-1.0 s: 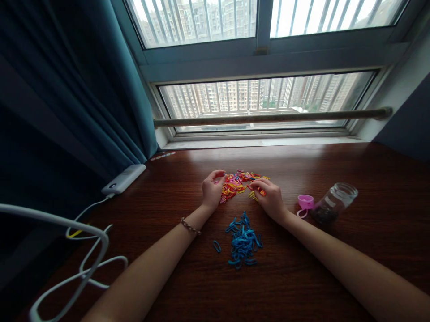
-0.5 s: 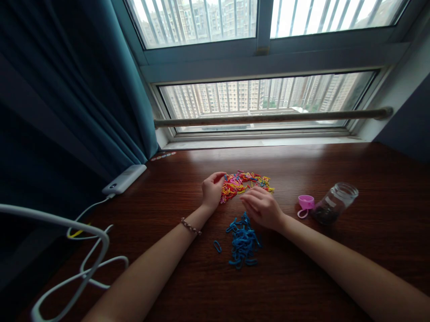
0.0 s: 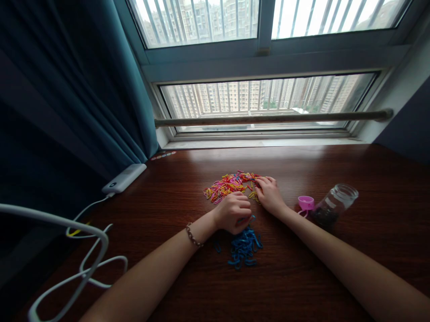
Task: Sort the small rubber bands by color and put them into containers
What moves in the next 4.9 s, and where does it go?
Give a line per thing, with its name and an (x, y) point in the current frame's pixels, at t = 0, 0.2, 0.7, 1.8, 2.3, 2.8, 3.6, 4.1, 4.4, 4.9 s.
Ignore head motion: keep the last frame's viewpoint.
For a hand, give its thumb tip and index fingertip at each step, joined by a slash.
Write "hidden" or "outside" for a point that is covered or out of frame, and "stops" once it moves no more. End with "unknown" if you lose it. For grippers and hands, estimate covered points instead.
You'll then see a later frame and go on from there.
left hand: (251, 219)/(243, 220) (251, 221)/(243, 221) (236, 186)/(239, 179) (228, 181)/(231, 179) (228, 180)/(228, 180) (226, 179)/(228, 178) (258, 226)/(255, 224) (236, 187)/(239, 184) (234, 186)/(238, 184) (236, 188)/(239, 188)

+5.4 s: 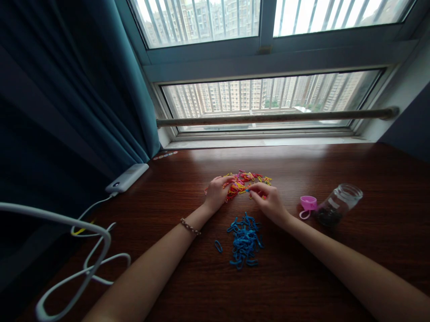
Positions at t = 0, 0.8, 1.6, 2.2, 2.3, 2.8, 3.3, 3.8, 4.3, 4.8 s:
pile of pink, orange and yellow rubber bands: (243, 183) (243, 183) (243, 183) (240, 185) (240, 186) (237, 185) (244, 187) (243, 188) (243, 190) (234, 188)
left hand: (232, 183)/(236, 180) (257, 213)/(260, 215) (221, 178)/(218, 174) (235, 188)/(236, 182) (233, 184)/(234, 181) (225, 176)/(226, 173) (225, 175)/(228, 176) (226, 177)/(228, 174) (225, 194)/(224, 180) (227, 188)/(230, 183)
right hand: (252, 192)/(248, 193) (268, 185)/(267, 182) (247, 212)/(242, 215) (253, 188)/(247, 187) (254, 182)/(248, 179) (258, 175)/(253, 176) (264, 171)/(262, 169) (262, 185)/(259, 183) (264, 177)/(262, 178) (249, 205)/(242, 205)

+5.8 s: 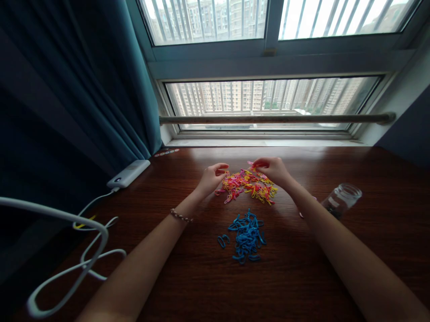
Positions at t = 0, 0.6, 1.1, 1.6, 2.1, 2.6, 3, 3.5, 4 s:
left hand: (228, 175)/(229, 168) (237, 198)/(235, 175) (238, 172)/(239, 170) (244, 175)/(246, 164) (249, 187)/(252, 181) (239, 166)/(242, 162) (228, 189)/(229, 171) (238, 196)/(242, 182) (239, 178)/(245, 171)
right hand: (256, 169)/(252, 167) (263, 197)/(253, 180) (256, 170)/(253, 166) (258, 173)/(252, 167) (263, 195)/(257, 181) (257, 169)/(255, 168) (260, 174)/(258, 172) (257, 203)/(256, 180) (258, 178)/(253, 171)

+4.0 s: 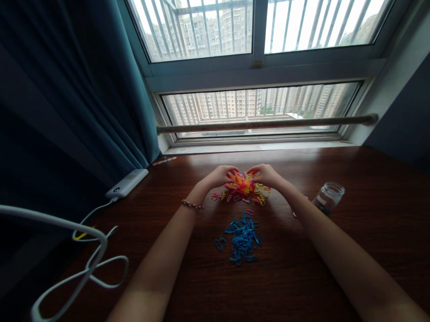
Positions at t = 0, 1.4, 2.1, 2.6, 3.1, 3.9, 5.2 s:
clear plastic jar: (328, 198) (328, 198) (328, 198) (328, 198) (328, 197) (286, 226) (283, 228)
bunch of blue rubber bands: (243, 238) (243, 238) (240, 240) (254, 238) (253, 238) (257, 237) (266, 237)
left hand: (234, 182)/(240, 174) (236, 203)/(233, 194) (229, 265)/(232, 233) (249, 244)/(248, 227) (250, 259)/(246, 231) (252, 240)/(255, 235) (264, 226)/(268, 220)
right hand: (253, 181)/(248, 174) (256, 203)/(257, 196) (246, 263)/(239, 225) (294, 234)/(285, 223) (311, 200)/(338, 185) (294, 232)/(278, 216) (286, 236)/(275, 216)

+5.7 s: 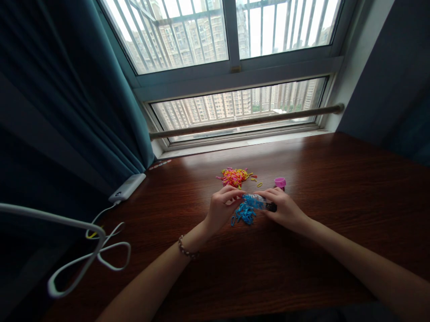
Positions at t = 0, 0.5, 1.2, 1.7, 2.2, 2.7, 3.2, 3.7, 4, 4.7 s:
clear plastic jar: (262, 203) (262, 202) (263, 201) (262, 201) (258, 198) (219, 195) (222, 199) (226, 204) (228, 204) (229, 205)
left hand: (244, 199)/(246, 195) (241, 200)/(242, 190) (244, 200)/(243, 200) (239, 198)/(242, 188) (257, 216)/(251, 195) (218, 207)/(214, 192) (219, 208)/(217, 194) (219, 211)/(220, 195) (221, 212)/(221, 196) (225, 216)/(224, 198)
right hand: (264, 209)/(254, 195) (263, 208)/(254, 194) (262, 208)/(255, 193) (261, 208)/(255, 193) (258, 213)/(261, 192) (241, 226)/(234, 214) (247, 212)/(243, 213) (250, 197)/(248, 195) (249, 199)/(249, 196) (250, 199)/(252, 196)

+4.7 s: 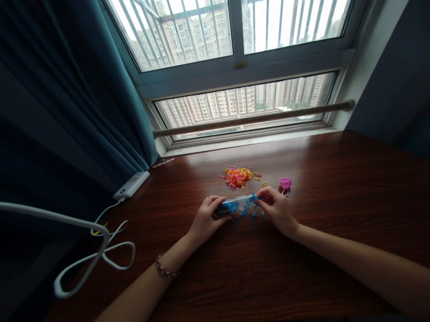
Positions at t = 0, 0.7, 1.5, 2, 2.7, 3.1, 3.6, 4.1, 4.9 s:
clear plastic jar: (233, 206) (234, 205) (212, 188) (219, 192) (223, 194) (220, 194) (222, 196) (228, 201) (232, 206)
bunch of blue rubber bands: (251, 206) (250, 207) (241, 214) (240, 219) (248, 218) (252, 217) (252, 219) (252, 217) (249, 212)
left hand: (229, 216)/(228, 199) (228, 215)/(226, 198) (220, 204)/(215, 194) (222, 206)/(216, 193) (224, 208)/(217, 194) (221, 207)/(215, 193) (221, 208)/(217, 195) (222, 210)/(221, 195) (227, 216)/(226, 199)
right hand: (255, 200)/(257, 197) (261, 196)/(259, 191) (245, 221)/(237, 210) (243, 225)/(242, 225) (240, 223)/(232, 218) (253, 215)/(257, 217) (254, 220)/(252, 219) (257, 212)/(255, 212) (255, 202)/(253, 203)

